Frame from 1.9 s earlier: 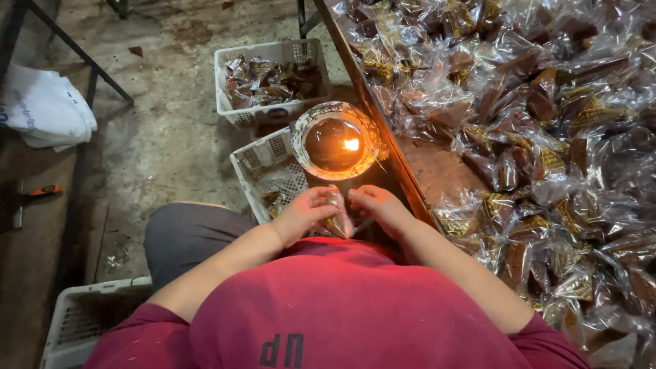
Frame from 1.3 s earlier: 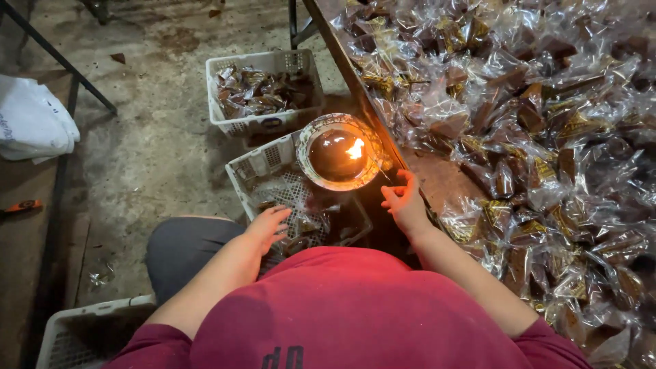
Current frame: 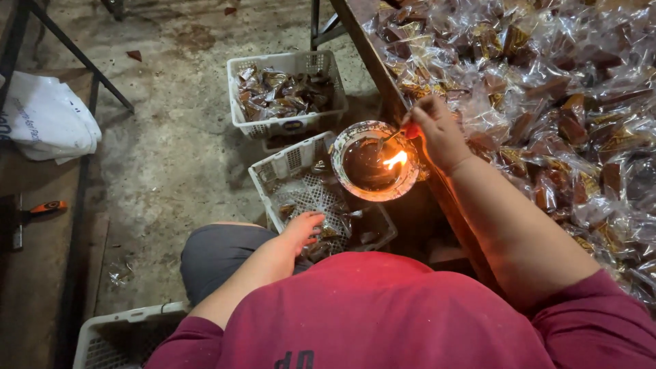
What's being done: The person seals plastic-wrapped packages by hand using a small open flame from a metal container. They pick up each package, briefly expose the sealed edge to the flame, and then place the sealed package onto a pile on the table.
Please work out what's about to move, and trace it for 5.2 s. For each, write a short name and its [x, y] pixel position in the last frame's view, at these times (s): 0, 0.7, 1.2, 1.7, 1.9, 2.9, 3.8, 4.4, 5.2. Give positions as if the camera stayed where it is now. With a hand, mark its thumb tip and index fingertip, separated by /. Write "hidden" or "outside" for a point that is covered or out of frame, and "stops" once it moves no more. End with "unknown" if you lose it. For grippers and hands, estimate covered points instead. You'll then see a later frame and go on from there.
metal spoon: [395, 134] [396, 141] [415, 139] [413, 147] [419, 148] [384, 144] [415, 144] [410, 164] [426, 180]
left hand: [325, 214]/[319, 211] [321, 213]/[317, 211] [321, 213]/[315, 211] [320, 212]/[314, 210] [319, 212]/[314, 210] [318, 212]/[314, 211] [319, 212]/[312, 210] [317, 215]/[310, 214] [314, 218]/[306, 217]
right hand: [416, 112]/[413, 112] [416, 111]/[411, 114] [442, 116]/[440, 117] [454, 122]/[451, 122] [457, 125]/[454, 126] [389, 124]/[387, 118] [440, 125]/[435, 119] [422, 170]/[423, 161] outside

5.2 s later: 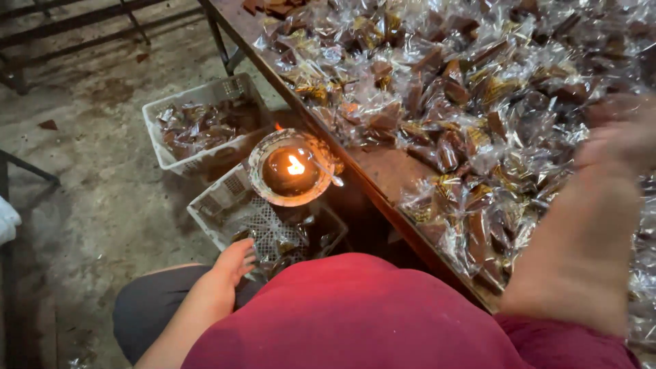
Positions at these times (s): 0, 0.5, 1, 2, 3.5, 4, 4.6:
plastic-wrapped brown package: hidden [471, 139] [512, 118] [326, 215] [324, 229] [335, 220] [314, 197]
left hand: [251, 240]/[246, 241] [254, 241]/[250, 242] [298, 210]/[316, 217] [317, 223]/[309, 214] [313, 217]/[308, 222] [344, 237]/[333, 224] [321, 199]/[325, 207]
right hand: [652, 114]/[582, 93] [459, 148]/[489, 124] [481, 123]/[502, 119] [347, 202]/[350, 204] [336, 218]/[333, 205] [354, 190]/[361, 196] [359, 179]/[352, 176]

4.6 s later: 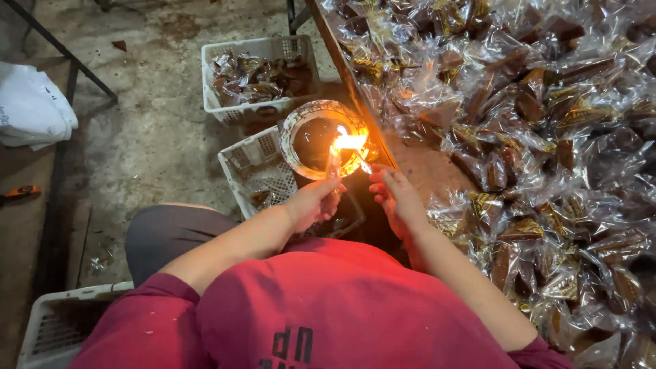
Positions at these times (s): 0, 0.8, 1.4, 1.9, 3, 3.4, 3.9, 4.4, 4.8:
plastic-wrapped brown package: [333, 176] [328, 209] hidden hidden hidden hidden hidden hidden hidden
plastic-wrapped brown package: hidden [426, 117] [414, 111] [361, 124] [335, 212] [324, 206] [334, 209] [324, 179] [340, 197]
left hand: [339, 180]/[341, 190] [329, 215]/[322, 193] [293, 199]/[274, 192] [293, 191]/[299, 186] [323, 211]/[323, 205] [314, 197]/[312, 192] [348, 227]/[343, 211] [327, 175]/[334, 189] [342, 209]/[340, 216]
right hand: [384, 171]/[378, 166] [339, 209]/[342, 211] [398, 128]/[439, 89] [371, 157]/[382, 127] [346, 206]/[369, 161] [344, 198]/[350, 200] [344, 191]/[347, 178] [377, 170]/[372, 165] [352, 181]/[349, 180]

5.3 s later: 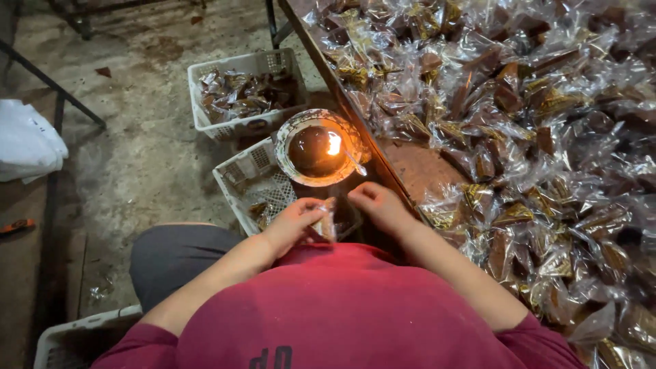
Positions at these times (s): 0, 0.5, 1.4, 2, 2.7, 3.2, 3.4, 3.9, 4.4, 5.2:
plastic-wrapped brown package: [459, 162] [454, 158] [326, 212] [330, 212] [325, 214] [322, 209] [333, 215] [327, 184] [340, 198] [303, 219]
left hand: [324, 213]/[321, 205] [312, 212]/[306, 208] [322, 215]/[317, 190] [320, 208]/[318, 205] [312, 197]/[309, 204] [308, 192]/[306, 200] [334, 216]/[334, 204] [336, 180]/[339, 191] [351, 213]/[348, 211] [307, 207]/[290, 204]
right hand: [349, 193]/[352, 195] [445, 162]/[462, 152] [335, 204]/[343, 212] [347, 197]/[367, 164] [338, 207]/[342, 203] [340, 202]/[348, 209] [337, 206]/[344, 214] [366, 175]/[366, 177] [344, 188]/[341, 188] [392, 141]/[391, 128]

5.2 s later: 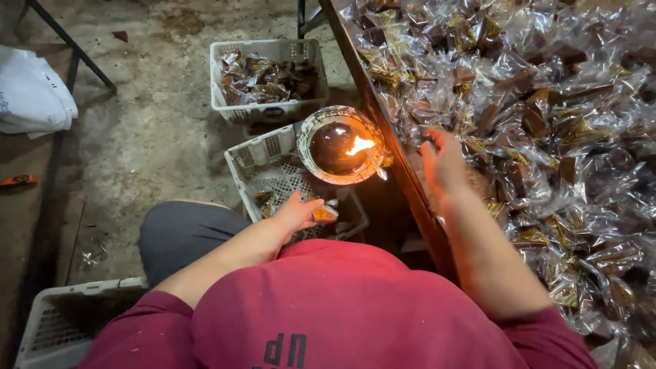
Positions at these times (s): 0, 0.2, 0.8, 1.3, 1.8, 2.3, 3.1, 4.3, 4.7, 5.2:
plastic-wrapped brown package: [425, 135] [426, 136] [352, 197] [349, 205] [358, 215] [361, 213] [364, 209] hidden hidden hidden
left hand: [328, 201]/[308, 197] [326, 201]/[310, 194] [354, 214]/[349, 188] [349, 201]/[340, 194] [354, 205]/[351, 206] [368, 234]/[360, 209] [363, 200]/[370, 210] [222, 207]/[203, 191] [209, 226]/[183, 213] [211, 223]/[187, 211]
right hand: [424, 148]/[424, 135] [429, 149]/[438, 126] [370, 195]/[373, 196] [364, 204]/[360, 191] [371, 200]/[370, 187] [386, 181]/[384, 196] [380, 184]/[374, 183] [429, 159]/[428, 152] [572, 107]/[617, 95] [505, 132]/[521, 136]

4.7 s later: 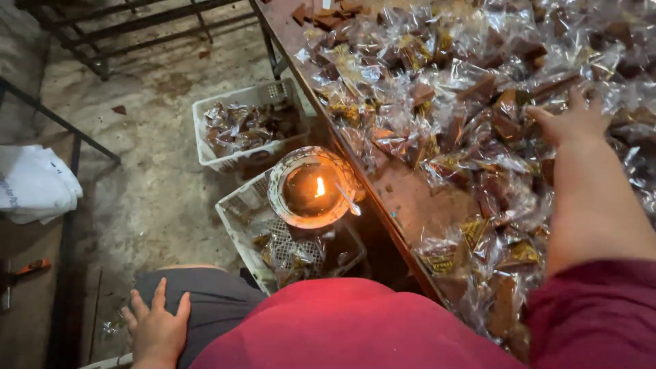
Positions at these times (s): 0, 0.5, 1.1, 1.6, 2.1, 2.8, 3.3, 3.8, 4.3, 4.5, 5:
plastic-wrapped brown package: hidden hidden [470, 164] [362, 204] [318, 227] [320, 247] [315, 248] [323, 223] [324, 224] [335, 241] [306, 267]
left hand: [185, 293]/[161, 283] [186, 289]/[165, 281] [179, 295]/[159, 283] [243, 253]/[236, 235] [320, 242]/[313, 223] [306, 235]/[304, 236] [306, 234]/[303, 235] [335, 240]/[334, 236] [332, 229]/[340, 234] [334, 251]/[334, 242] [306, 248]/[303, 243]
right hand: [519, 112]/[566, 91] [467, 143]/[489, 142] [454, 175]/[465, 158] [369, 200]/[380, 179] [345, 218]/[345, 216] [336, 226]/[335, 208] [330, 235]/[336, 232] [369, 196]/[368, 202] [347, 209]/[344, 208] [334, 224]/[335, 226] [341, 218]/[346, 216]

